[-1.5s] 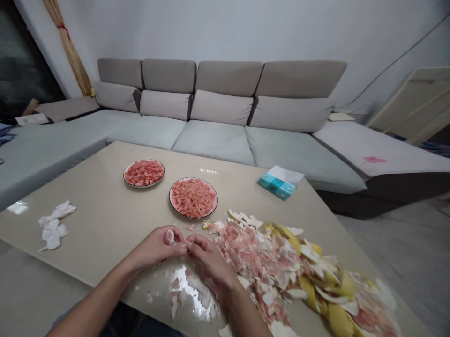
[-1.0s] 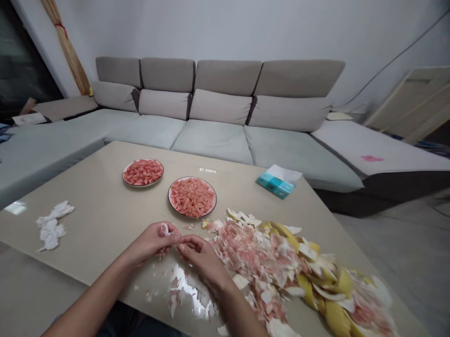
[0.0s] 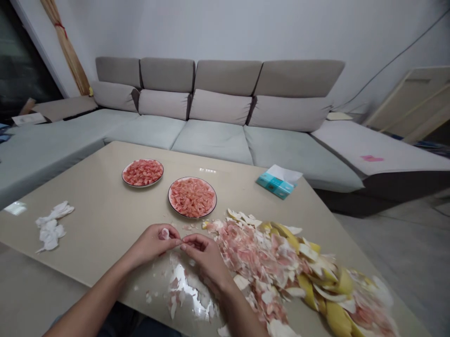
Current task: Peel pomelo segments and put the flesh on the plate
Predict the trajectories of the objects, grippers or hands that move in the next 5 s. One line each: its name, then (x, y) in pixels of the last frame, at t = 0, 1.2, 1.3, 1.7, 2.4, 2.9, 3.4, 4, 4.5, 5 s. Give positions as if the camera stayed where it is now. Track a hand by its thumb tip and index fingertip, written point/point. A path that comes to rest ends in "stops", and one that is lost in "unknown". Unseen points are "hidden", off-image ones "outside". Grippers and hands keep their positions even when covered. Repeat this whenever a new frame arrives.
pink pomelo segment: (165, 234) (170, 236) (169, 237) (172, 232) (179, 239) (173, 230) (172, 233) (173, 234) (175, 234) (173, 231)
left hand: (181, 242)/(180, 242) (173, 229)/(173, 221) (170, 229)/(172, 222) (174, 224)/(175, 222) (182, 234)/(184, 222) (175, 231)/(175, 216) (176, 228)/(174, 233) (184, 242)/(181, 231) (183, 240)/(181, 230) (182, 238)/(179, 225)
right hand: (181, 244)/(181, 242) (185, 245)/(182, 247) (183, 247)/(183, 256) (182, 251)/(186, 229) (199, 235)/(198, 242) (193, 239)/(192, 242) (185, 247)/(190, 234) (189, 242)/(186, 242) (195, 238)/(189, 241) (200, 234)/(198, 240)

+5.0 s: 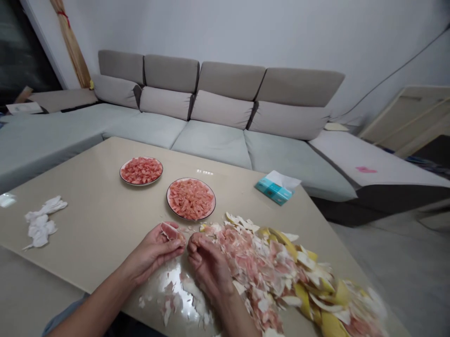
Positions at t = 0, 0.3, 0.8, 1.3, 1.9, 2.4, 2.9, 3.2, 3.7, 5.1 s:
left hand: (181, 241)/(178, 227) (177, 239)/(175, 228) (184, 240)/(178, 233) (184, 231)/(176, 229) (189, 237)/(183, 232) (188, 237)/(185, 232) (187, 238)/(185, 233) (188, 237)/(186, 233) (188, 239)/(186, 234) (172, 235)/(175, 229)
right hand: (199, 238)/(197, 244) (200, 235)/(195, 238) (200, 231)/(200, 228) (192, 207)/(192, 200) (191, 239)/(192, 231) (193, 239)/(191, 236) (192, 241)/(190, 240) (193, 240)/(190, 235) (196, 238)/(193, 238) (190, 235)/(187, 241)

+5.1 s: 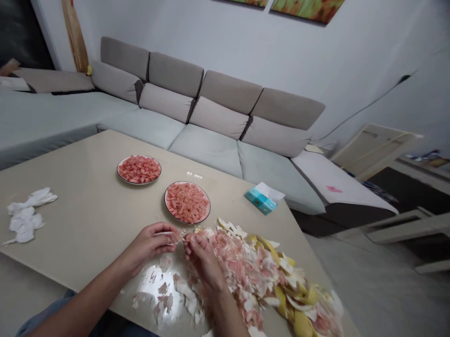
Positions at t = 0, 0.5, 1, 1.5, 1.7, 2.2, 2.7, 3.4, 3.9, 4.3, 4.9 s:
pink pomelo segment: (167, 239) (168, 246) (174, 263) (173, 264) (171, 264) (176, 268) (180, 273) (179, 252) (180, 243) (184, 246) (183, 247)
left hand: (176, 237)/(178, 232) (175, 231)/(176, 239) (189, 245)/(187, 251) (187, 249)/(185, 256) (183, 249)/(182, 254) (182, 254)/(182, 260) (185, 261)/(183, 269) (189, 242)/(187, 251) (193, 249)/(192, 235) (191, 254)/(192, 237) (187, 254)/(192, 240)
right hand: (191, 239)/(187, 244) (195, 237)/(190, 243) (190, 238)/(187, 244) (190, 240)/(185, 249) (204, 231)/(201, 237) (197, 211)/(198, 211) (191, 224)/(189, 225) (199, 247)/(193, 244) (194, 256)/(199, 237) (209, 248)/(215, 258) (193, 261)/(195, 245)

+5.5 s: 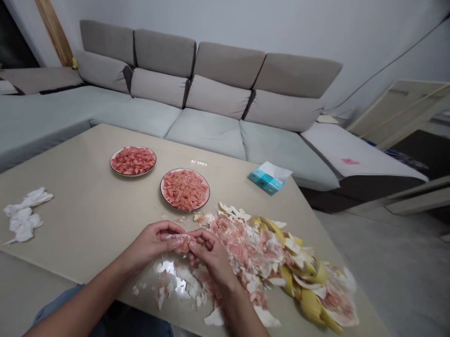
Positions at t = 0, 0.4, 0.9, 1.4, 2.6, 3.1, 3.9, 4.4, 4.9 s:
left hand: (183, 241)/(184, 234) (182, 241)/(182, 234) (183, 240)/(183, 233) (185, 245)/(185, 235) (178, 250)/(186, 252) (183, 246)/(182, 253) (181, 246)/(182, 252) (183, 247)/(184, 252) (181, 248)/(186, 250)
right hand: (190, 243)/(186, 240) (195, 240)/(189, 239) (184, 246)/(186, 232) (189, 238)/(186, 230) (191, 236)/(188, 248) (188, 240)/(182, 241) (182, 254)/(188, 230) (185, 244)/(184, 236) (189, 237)/(183, 236)

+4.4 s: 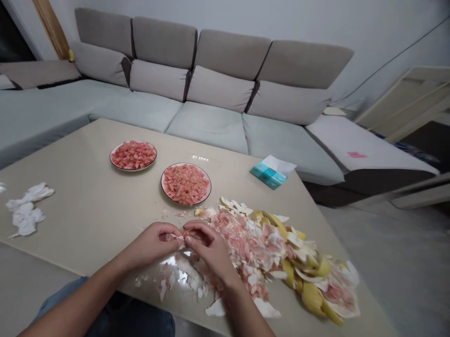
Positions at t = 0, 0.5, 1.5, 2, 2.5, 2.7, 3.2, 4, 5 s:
pink pomelo segment: (177, 240) (178, 240) (171, 240) (163, 257) (163, 256) (162, 257) (165, 257) (164, 257) (159, 251)
left hand: (184, 241)/(185, 246) (182, 242)/(188, 243) (180, 242)/(183, 252) (191, 234)/(192, 233) (189, 235)/(186, 234) (189, 238)/(186, 238) (189, 240)/(187, 241) (187, 240)/(185, 240) (184, 227)/(182, 228)
right hand: (186, 238)/(185, 230) (190, 231)/(184, 230) (197, 225)/(188, 224) (194, 233)/(188, 224) (188, 234)/(186, 229) (188, 235)/(185, 234) (189, 233)/(187, 236) (190, 232)/(190, 237) (197, 230)/(195, 228)

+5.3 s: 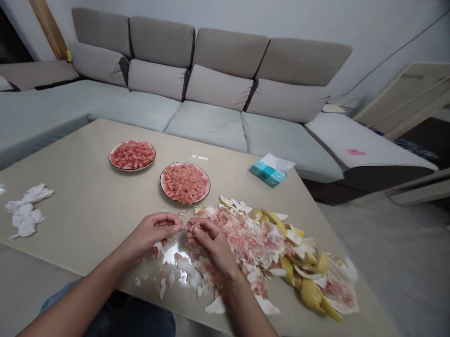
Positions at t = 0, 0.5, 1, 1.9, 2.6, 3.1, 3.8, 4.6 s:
pink pomelo segment: (157, 249) (160, 253) (162, 253) (164, 252) (176, 243) (171, 240) (162, 234) (160, 234)
left hand: (181, 226)/(182, 226) (186, 231)/(181, 235) (183, 234)/(183, 235) (178, 232)/(180, 233) (174, 241)/(174, 246) (179, 243)/(186, 241) (179, 214)/(184, 213) (176, 211)/(178, 213)
right hand: (195, 229)/(190, 223) (188, 238)/(188, 231) (185, 239)/(185, 234) (192, 229)/(191, 229) (205, 219)/(204, 216) (204, 219)/(202, 216) (197, 202)/(195, 201) (183, 221)/(181, 215)

